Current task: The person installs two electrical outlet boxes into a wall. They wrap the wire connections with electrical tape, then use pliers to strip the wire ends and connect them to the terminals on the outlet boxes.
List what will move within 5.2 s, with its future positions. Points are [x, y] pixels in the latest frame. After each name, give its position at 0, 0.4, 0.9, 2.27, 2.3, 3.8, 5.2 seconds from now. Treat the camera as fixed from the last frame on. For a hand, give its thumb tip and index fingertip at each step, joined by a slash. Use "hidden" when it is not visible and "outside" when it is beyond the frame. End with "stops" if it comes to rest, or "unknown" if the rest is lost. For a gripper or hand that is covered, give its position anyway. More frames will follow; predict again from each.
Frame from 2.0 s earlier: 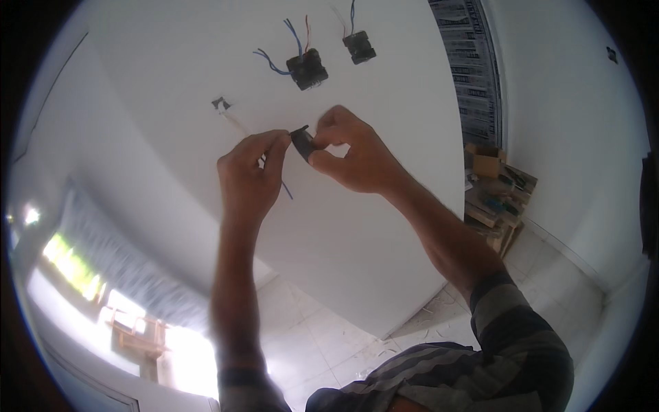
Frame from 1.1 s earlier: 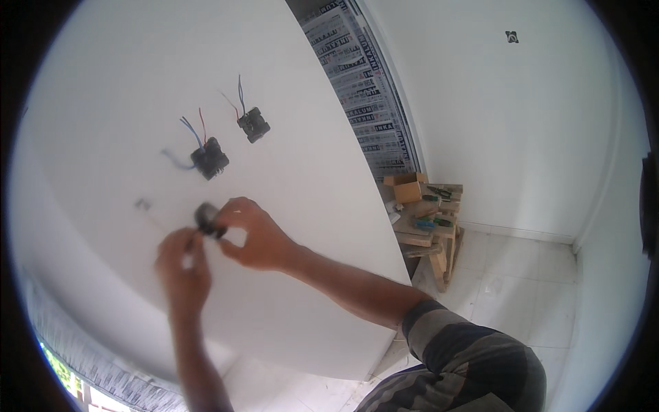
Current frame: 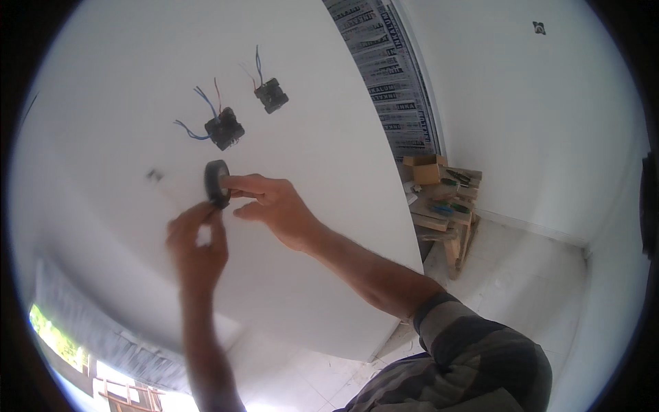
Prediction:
black electrical tape roll: [217, 182] [242, 214] [268, 373] [372, 285] [372, 284] [370, 268] [331, 275]
white cable with blue and black wires: [173, 200] [176, 202] [174, 207] [174, 201] [175, 200] [178, 227] [179, 214]
left hand: [213, 215]/[211, 204] [220, 214]/[221, 208] [210, 215]/[210, 212] [211, 202]/[209, 196] [210, 200]/[209, 195] [215, 265]/[215, 250] [316, 288]/[300, 262]
right hand: [233, 206]/[223, 190] [239, 224]/[232, 209] [267, 387]/[263, 373] [365, 283]/[358, 287] [364, 283]/[357, 286] [368, 265]/[367, 258] [339, 292]/[330, 274]

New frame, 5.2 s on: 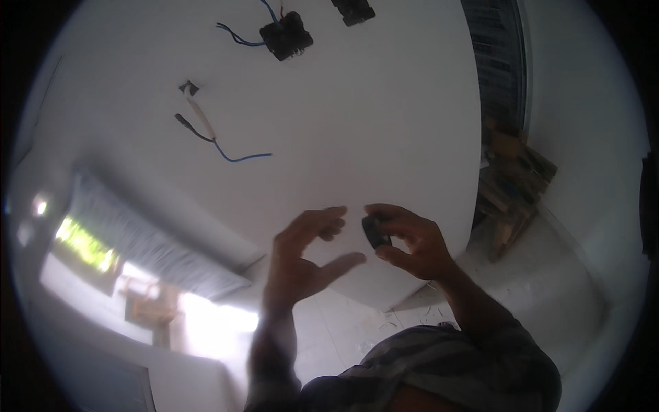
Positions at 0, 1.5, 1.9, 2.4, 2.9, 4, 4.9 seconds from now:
black electrical tape roll: [376, 233] [270, 145] [274, 147] [269, 153] [275, 124] [298, 167] [307, 151]
left hand: [354, 247]/[344, 212] [246, 154]/[249, 132] [245, 158]/[250, 131] [245, 156]/[249, 147] [248, 157]/[251, 152] [257, 161]/[257, 156] [253, 164]/[256, 155]
right hand: [378, 254]/[375, 232] [279, 173]/[268, 155] [283, 174]/[271, 156] [277, 177]/[266, 162] [281, 167]/[271, 144] [302, 170]/[285, 151] [327, 140]/[305, 146]

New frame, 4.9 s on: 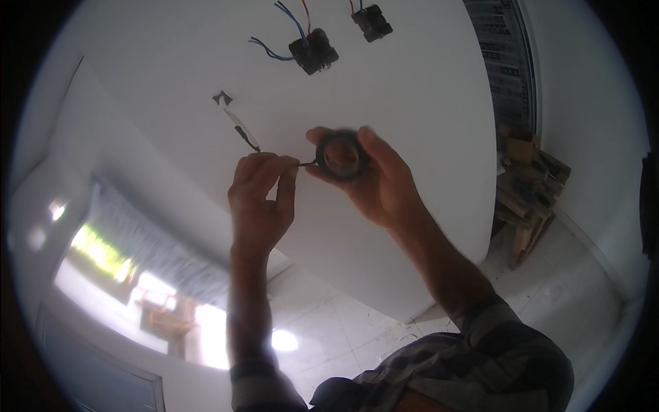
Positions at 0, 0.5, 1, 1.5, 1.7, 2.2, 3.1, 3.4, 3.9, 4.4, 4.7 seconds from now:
black electrical tape roll: [341, 156] [331, 133] [313, 145] [321, 168] [300, 133] [296, 134] [307, 168] [315, 129] [326, 138] [328, 136] [324, 172]
left hand: [287, 169]/[290, 161] [286, 167]/[287, 161] [288, 163]/[289, 156] [290, 160]/[290, 152] [291, 158]/[290, 150] [287, 160]/[271, 158] [286, 161]/[290, 150] [288, 162]/[295, 150] [293, 164]/[297, 154] [296, 167]/[299, 158] [298, 168]/[302, 159]
right hand: [358, 145]/[339, 151] [345, 152]/[324, 150] [312, 141]/[306, 146] [318, 151]/[309, 144] [310, 161]/[302, 152] [312, 147]/[299, 138] [313, 185]/[306, 175] [333, 154]/[312, 136] [344, 142]/[326, 140] [340, 139]/[323, 138] [320, 189]/[321, 172]

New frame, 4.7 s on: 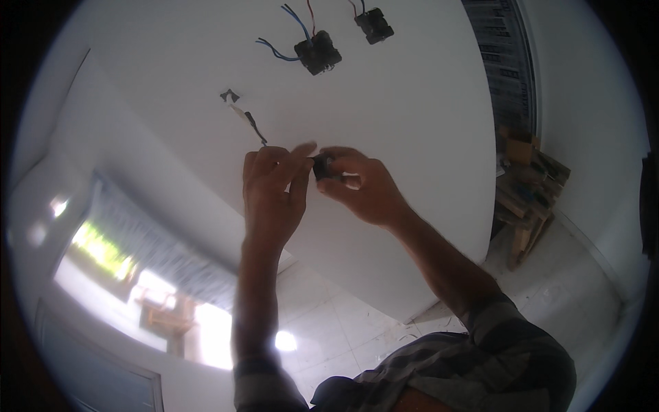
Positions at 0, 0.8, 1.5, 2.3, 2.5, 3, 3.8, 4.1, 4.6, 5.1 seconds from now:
black electrical tape roll: [326, 168] [344, 258] [350, 166] [289, 153] [290, 146] [296, 151] [295, 150] [297, 152] [292, 131] [283, 134]
white cable with blue and black wires: [259, 134] [258, 135] [240, 137] [252, 136] [253, 133] [256, 134] [253, 127] [256, 127] [254, 126] [259, 122]
left hand: [302, 163]/[305, 154] [303, 163]/[305, 154] [285, 170]/[271, 157] [221, 123]/[240, 131] [229, 121]/[249, 132] [232, 108]/[262, 122] [226, 112]/[255, 111] [232, 112]/[258, 111] [236, 110]/[256, 114] [244, 106]/[261, 114]
right hand: [323, 183]/[324, 168] [328, 272]/[329, 253] [325, 170]/[319, 165] [262, 139]/[262, 143] [267, 136]/[267, 127] [269, 138]/[273, 137] [269, 135]/[274, 134] [273, 132]/[275, 135] [268, 135]/[272, 128] [270, 139]/[277, 133]

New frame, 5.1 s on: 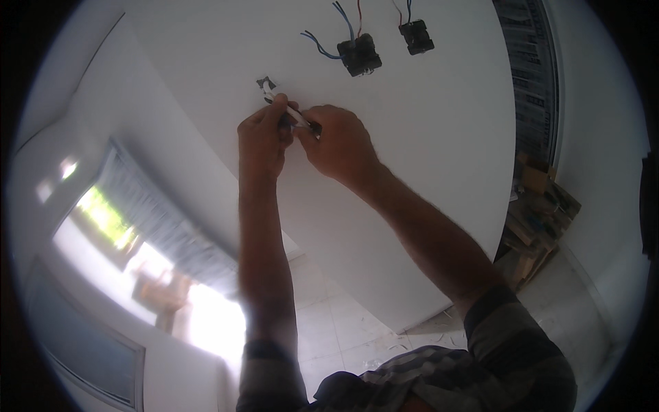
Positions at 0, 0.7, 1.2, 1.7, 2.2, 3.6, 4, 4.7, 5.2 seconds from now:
black electrical tape roll: [315, 130] [314, 133] [307, 135] [331, 160] [350, 204] [390, 248] [411, 264] [416, 278] [374, 252]
white cable with blue and black wires: [293, 114] [287, 113] [288, 116] [258, 122] [245, 103] [240, 108] stops
left hand: [280, 96]/[295, 107] [264, 95]/[286, 101] [280, 98]/[290, 108] [264, 100]/[266, 119] [248, 88]/[248, 107] [372, 255]/[369, 244] [394, 278]/[391, 271] [398, 287]/[396, 282] [340, 249]/[340, 252]
right hand: [302, 133]/[309, 128] [298, 132]/[303, 128] [295, 134]/[302, 133] [306, 160]/[310, 157] [339, 188]/[333, 199] [399, 269]/[392, 248] [417, 283]/[410, 263] [424, 293]/[415, 277] [388, 268]/[378, 249]

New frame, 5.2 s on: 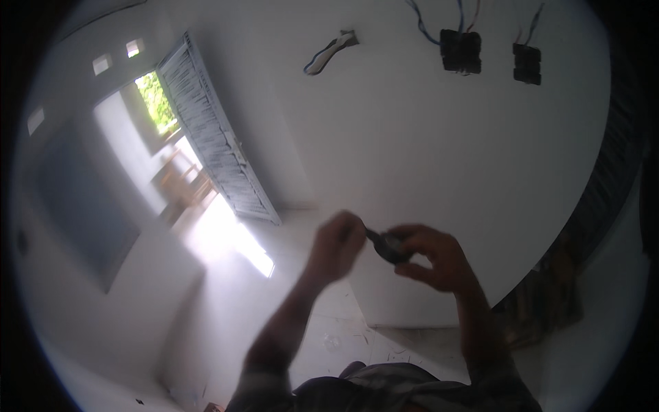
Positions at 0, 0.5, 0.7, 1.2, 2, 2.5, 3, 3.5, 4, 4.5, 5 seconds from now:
black electrical tape roll: [392, 247] [334, 78] [339, 71] [338, 74] [361, 71] [332, 29] [337, 49] [343, 70] [335, 22] [336, 71] [354, 48]
left hand: [364, 228]/[362, 230] [316, 41]/[317, 52] [321, 32]/[325, 43] [330, 38]/[329, 45] [328, 66]/[329, 53] [334, 70]/[334, 56] [342, 65]/[338, 59] [325, 62]/[329, 50] [331, 68]/[325, 53] [331, 65]/[331, 53] [337, 73]/[322, 79]
right hand: [396, 269]/[397, 247] [339, 83]/[334, 89] [344, 75]/[337, 81] [349, 78]/[338, 81] [373, 74]/[364, 76] [313, 15]/[338, 19] [306, 12]/[324, 18] [336, 65]/[344, 71] [327, 21]/[335, 11] [341, 60]/[348, 59] [338, 54]/[357, 53]

